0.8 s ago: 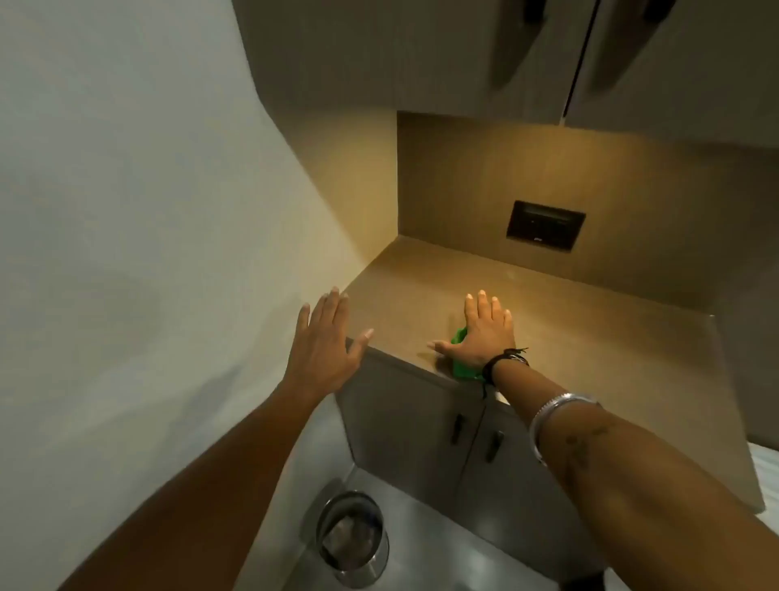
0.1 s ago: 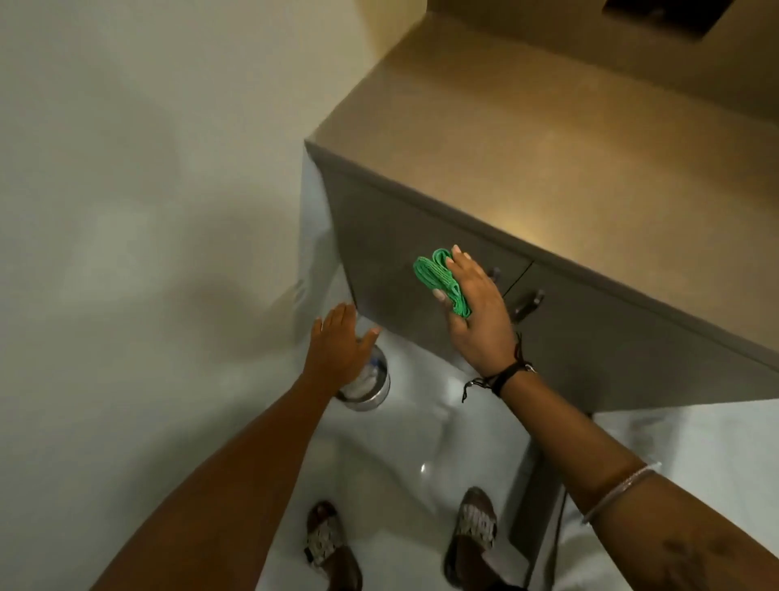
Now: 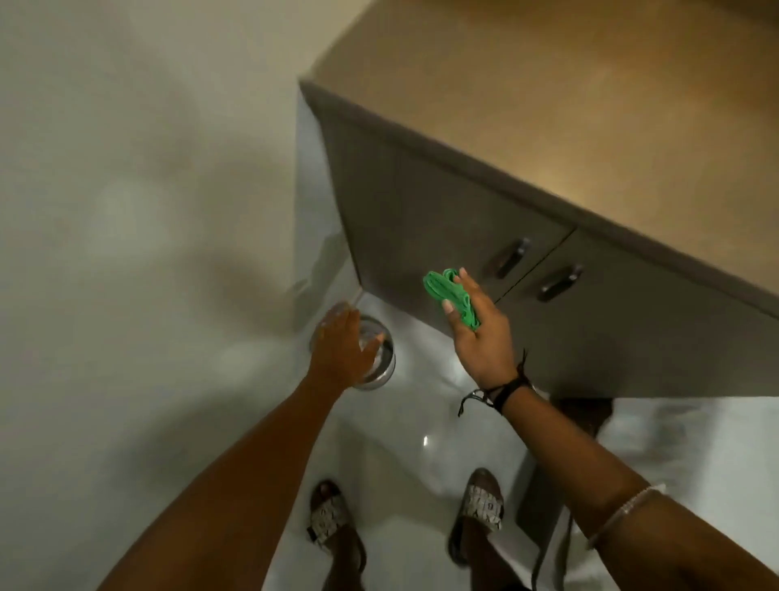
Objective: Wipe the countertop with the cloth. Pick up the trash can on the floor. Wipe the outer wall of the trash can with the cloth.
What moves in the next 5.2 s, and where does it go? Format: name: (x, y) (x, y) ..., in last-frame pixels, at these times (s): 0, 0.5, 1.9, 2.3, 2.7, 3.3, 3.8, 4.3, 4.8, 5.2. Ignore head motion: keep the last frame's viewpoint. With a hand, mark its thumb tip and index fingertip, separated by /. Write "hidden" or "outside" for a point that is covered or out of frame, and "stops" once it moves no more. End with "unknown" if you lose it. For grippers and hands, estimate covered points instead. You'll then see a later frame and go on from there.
green cloth: (450, 296) (444, 383) (387, 353) (409, 374) (359, 362) (349, 378) (372, 370) (423, 378) (403, 389) (383, 391)
perforated metal trash can: (372, 355) (360, 348) (377, 373) (376, 386) (383, 394) (381, 408) (386, 400) (389, 393) (387, 407) (399, 409)
left hand: (379, 335)/(359, 312) (372, 386)/(372, 372) (358, 398)/(362, 379) (363, 394)/(367, 380) (360, 401)/(368, 389) (350, 425)/(353, 408) (364, 416)/(373, 405) (372, 409)/(380, 394) (371, 423)/(379, 404) (373, 430)/(379, 421)
right hand: (446, 303)/(453, 277) (448, 372)/(447, 369) (382, 358)/(384, 344) (397, 384)/(404, 370) (347, 374)/(348, 356) (336, 393)/(334, 373) (366, 375)/(367, 359) (415, 379)/(419, 369) (392, 397)/(394, 383) (372, 403)/(371, 386)

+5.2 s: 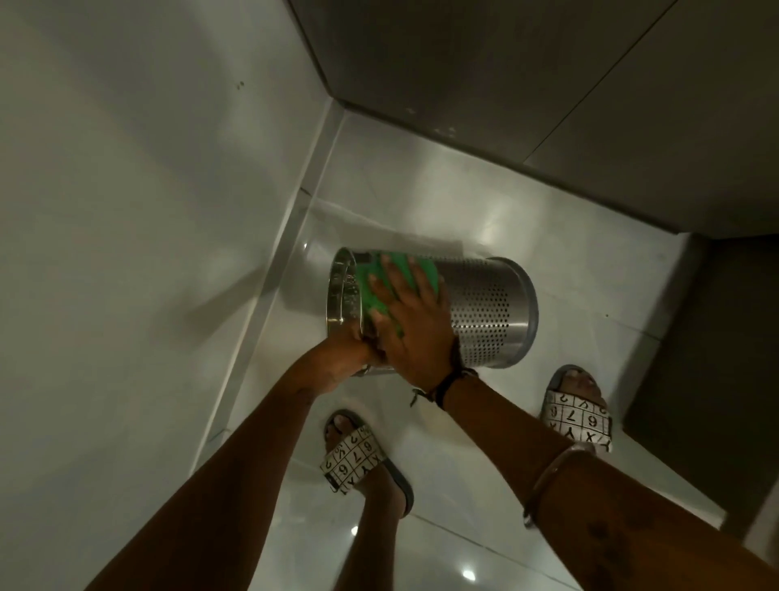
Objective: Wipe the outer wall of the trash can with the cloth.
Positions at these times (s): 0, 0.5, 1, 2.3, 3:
green cloth: (398, 283) (385, 270) (380, 260) (358, 274) (463, 208)
perforated metal trash can: (436, 311) (443, 316) (445, 330) (422, 369) (374, 236)
left hand: (390, 356)/(400, 337) (395, 357)/(409, 340) (406, 354)/(418, 320) (393, 350)/(400, 331) (398, 304)/(405, 294)
right hand: (378, 311)/(373, 276) (371, 306)/(364, 272) (370, 288)/(360, 260) (366, 294)/(350, 271) (468, 210)/(474, 182)

